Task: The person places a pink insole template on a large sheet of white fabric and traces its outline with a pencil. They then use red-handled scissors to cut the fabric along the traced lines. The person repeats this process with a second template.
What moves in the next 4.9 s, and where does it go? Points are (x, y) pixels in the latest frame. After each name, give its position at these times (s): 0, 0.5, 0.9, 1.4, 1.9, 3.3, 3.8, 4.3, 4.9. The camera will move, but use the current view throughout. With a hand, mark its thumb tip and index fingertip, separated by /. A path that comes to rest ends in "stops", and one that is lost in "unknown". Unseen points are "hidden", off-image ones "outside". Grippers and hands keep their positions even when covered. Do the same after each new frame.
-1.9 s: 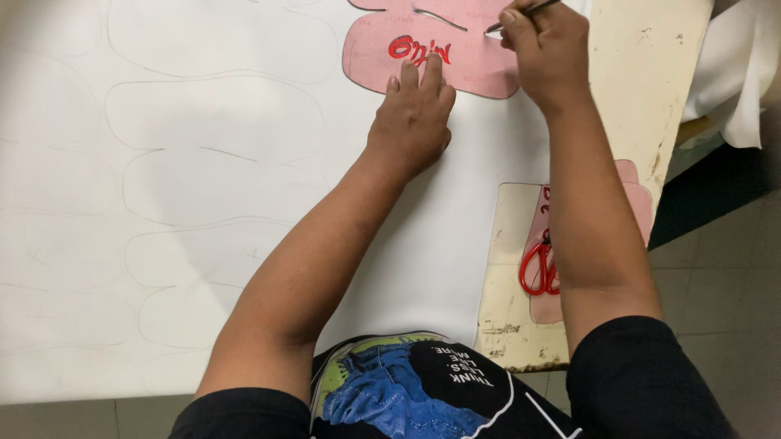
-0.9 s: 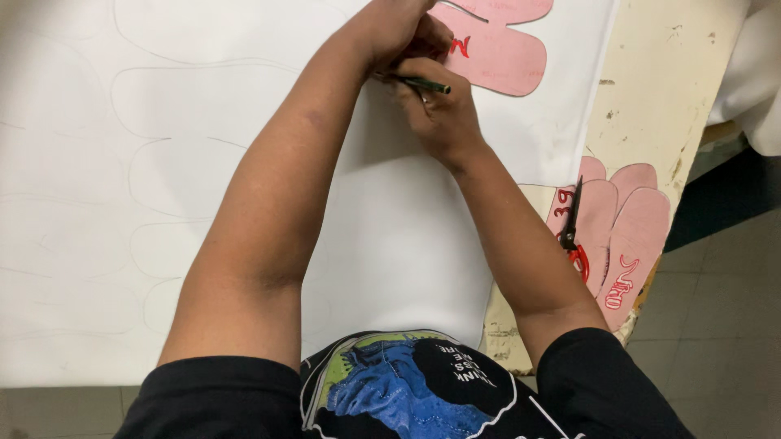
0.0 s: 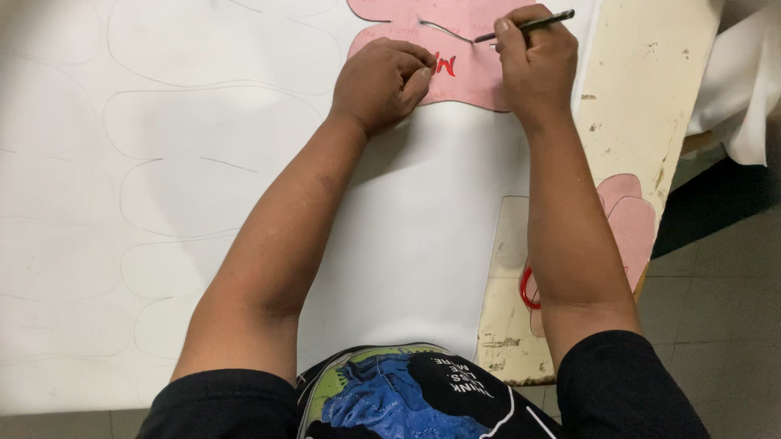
pink double insole template: (442, 34) (430, 89) (414, 157) (417, 156) (411, 149) (405, 151) (403, 149) (402, 142) (398, 141)
dark green pencil: (525, 27) (536, 99) (513, 176) (519, 171) (534, 168) (512, 196) (508, 191) (494, 183) (497, 185)
left hand: (423, 70)/(423, 80) (349, 78)/(346, 79) (327, 201)/(314, 178) (330, 218)/(326, 196) (323, 204)/(314, 194) (318, 205)/(315, 199) (318, 203)/(314, 197) (316, 197)/(312, 189) (310, 193)/(290, 179)
right hand: (510, 18)/(511, 27) (507, 108)/(505, 107) (483, 194)/(489, 190) (492, 188)/(496, 179) (507, 189)/(510, 175) (482, 213)/(492, 202) (480, 209)/(490, 201) (475, 194)/(493, 168) (482, 200)/(493, 181)

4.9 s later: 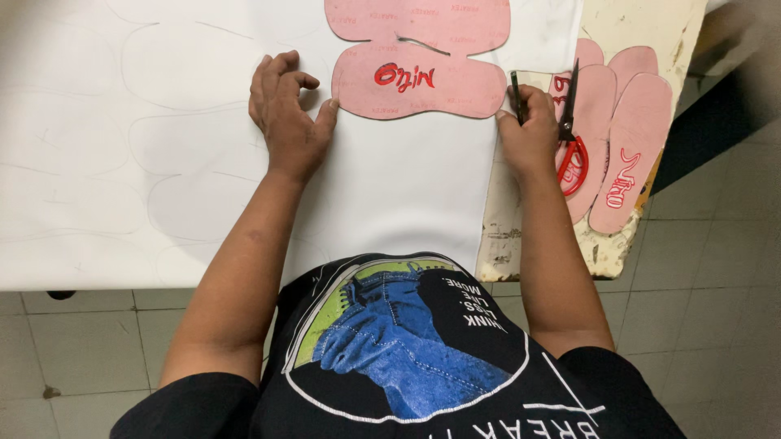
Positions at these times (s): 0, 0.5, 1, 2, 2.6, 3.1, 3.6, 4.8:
pink double insole template: (419, 48) (418, 48) (411, 47) (425, 37) (428, 43) (432, 40) (434, 37) (437, 46)
dark green pencil: (517, 96) (533, 90) (515, 93) (311, 47) (357, 4) outside outside (574, 107)
left hand: (334, 104)/(315, 87) (332, 104)/(328, 88) (327, 101)/(326, 86) (450, 150)/(439, 117) (450, 165)/(455, 104) (452, 162)/(459, 105) (458, 161)/(464, 107) (454, 145)/(464, 111)
right hand: (502, 112)/(513, 93) (510, 115)/(511, 103) (500, 113)/(498, 103) (298, 64)/(318, 58) (341, 14)/(355, 18) outside outside (558, 100)/(555, 104)

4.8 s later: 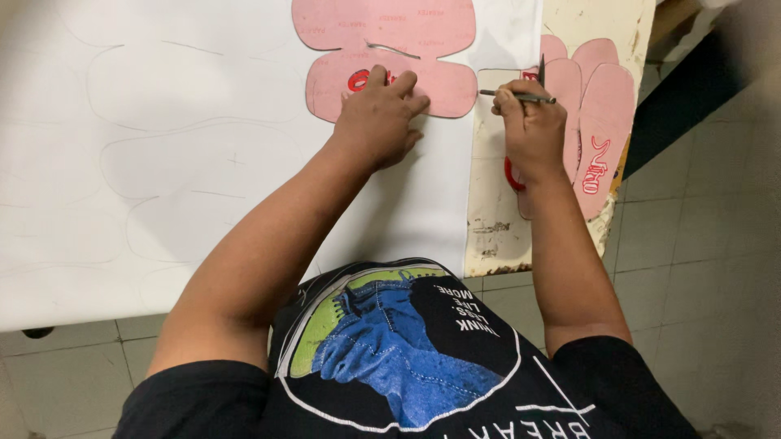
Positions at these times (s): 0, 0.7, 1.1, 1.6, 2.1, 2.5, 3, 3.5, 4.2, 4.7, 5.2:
pink double insole template: (389, 50) (389, 56) (387, 53) (390, 51) (398, 46) (391, 41) (387, 30) (392, 43) (393, 49) (388, 46) (369, 54)
dark green pencil: (517, 96) (519, 106) (504, 122) (370, 130) (400, 119) (470, 86) (465, 89) (470, 105) (430, 28) (455, 39) (483, 48)
left hand: (415, 140)/(420, 108) (412, 123)/(421, 114) (428, 94)/(411, 100) (435, 20)/(409, 87) (395, 31)/(375, 52) (330, 46)/(304, 45) (330, 98)/(298, 71) (336, 111)/(308, 83) (363, 125)/(337, 92) (357, 121)/(331, 87) (317, 107)/(285, 84)
right hand: (503, 92)/(501, 95) (503, 100)/(501, 105) (485, 115)/(489, 117) (353, 134)/(357, 125) (387, 119)/(392, 120) (465, 94)/(467, 82) (453, 107)/(464, 84) (464, 121)/(468, 103) (413, 32)/(410, 29) (439, 45)/(441, 49) (465, 64)/(455, 58)

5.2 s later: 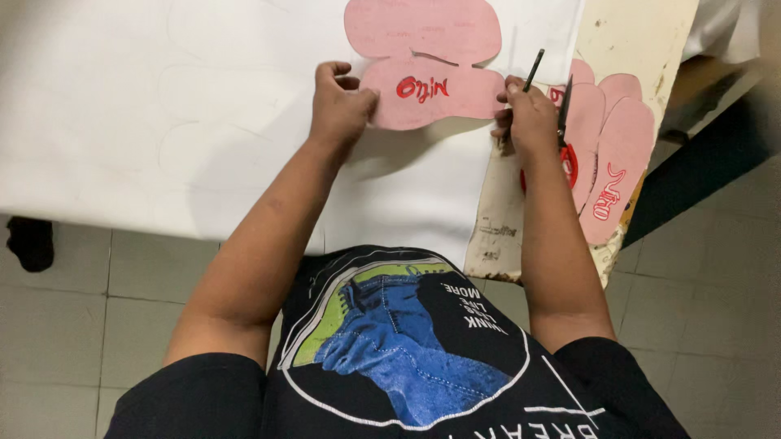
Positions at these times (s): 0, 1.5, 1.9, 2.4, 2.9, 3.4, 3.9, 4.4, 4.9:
pink double insole template: (427, 59) (246, 113) (243, 119) (214, 125) (201, 122) (200, 126) (188, 129) stops
dark green pencil: (532, 73) (472, 116) (464, 119) (446, 123) (440, 79) (495, 80) (497, 93) (522, 26) (561, 2)
left hand: (371, 95)/(346, 71) (168, 95)/(168, 90) (163, 101)/(160, 101) (128, 105)/(121, 93) (108, 100)/(105, 88) (106, 105)/(100, 91) (92, 111)/(85, 93) (86, 112)/(81, 99) (84, 109)/(81, 99)
right hand: (513, 84)/(503, 79) (462, 115)/(451, 138) (452, 124)/(443, 146) (431, 124)/(424, 148) (442, 56)/(417, 84) (482, 62)/(479, 60) (478, 72)/(475, 77) (511, 14)/(509, 6) outside

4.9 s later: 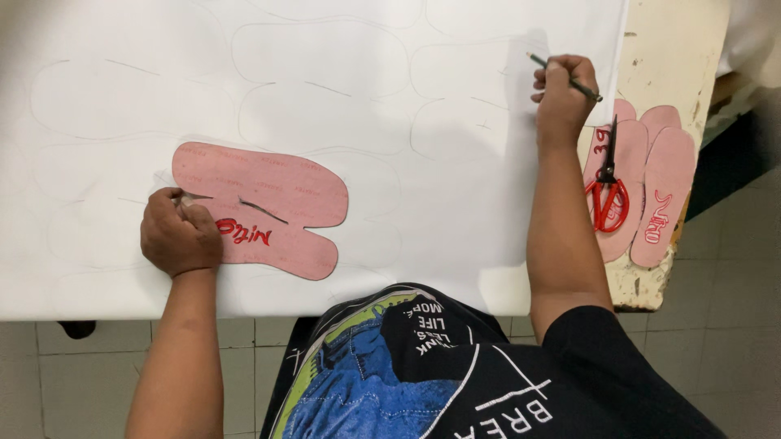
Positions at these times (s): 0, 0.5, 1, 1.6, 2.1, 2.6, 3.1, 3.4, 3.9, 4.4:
pink double insole template: (260, 210) (262, 212) (266, 212) (272, 210) (277, 207) (277, 203) (278, 200) (278, 198) (276, 194) (258, 196)
dark green pencil: (565, 78) (552, 26) outside outside outside outside (401, 29) (402, 71) (416, 107) (368, 142)
left hand: (186, 207)/(180, 198) (187, 208)/(179, 199) (191, 208)/(181, 197) (199, 206)/(188, 194) (201, 205)/(190, 193) (201, 200)/(190, 188) (199, 198)/(190, 187) (202, 194)/(191, 185) (200, 190)/(188, 181) (180, 196)/(179, 190)
right hand: (555, 63)/(551, 60) (546, 17)/(538, 16) outside outside outside outside (399, 26)/(390, 33) (401, 63)/(393, 72) (412, 99)/(402, 103) (341, 134)/(340, 129)

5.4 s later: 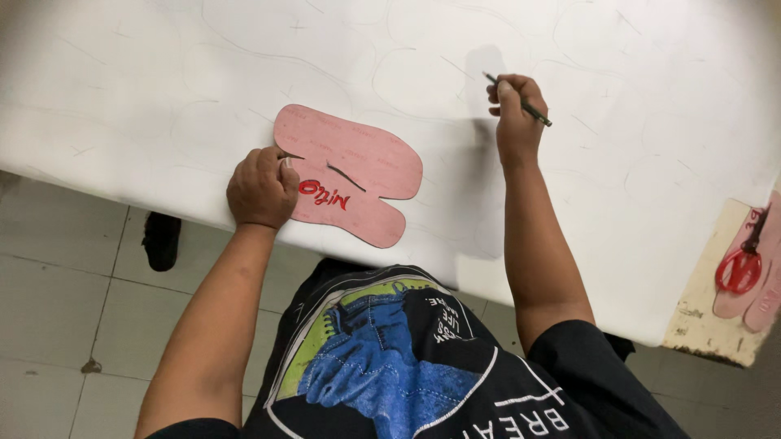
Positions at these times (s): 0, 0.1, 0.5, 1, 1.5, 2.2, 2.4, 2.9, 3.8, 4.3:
pink double insole template: (345, 174) (343, 176) (338, 184) (333, 193) (336, 196) (346, 193) (349, 185) (313, 160) (459, 139) (459, 139)
dark green pencil: (517, 99) (516, 82) (513, 74) (527, 11) outside (459, 1) (420, 101) (474, 245) (649, 261) (730, 268)
red-handled scissors: (747, 250) (747, 250) (747, 250) (747, 250) (747, 250) (747, 250) (747, 250) (747, 250) (747, 250) (718, 252)
left hand: (287, 164)/(280, 160) (285, 165)/(279, 160) (282, 168)/(274, 163) (277, 172)/(270, 167) (279, 175)/(272, 168) (285, 173)/(279, 169) (287, 167)/(280, 164) (264, 153)/(259, 149) (468, 321)/(467, 317) (471, 251)/(478, 249)
right hand: (506, 87)/(498, 81) (503, 75)/(499, 64) (501, 61)/(490, 59) outside outside outside (408, 79)/(396, 109) (456, 242)/(446, 234) unknown

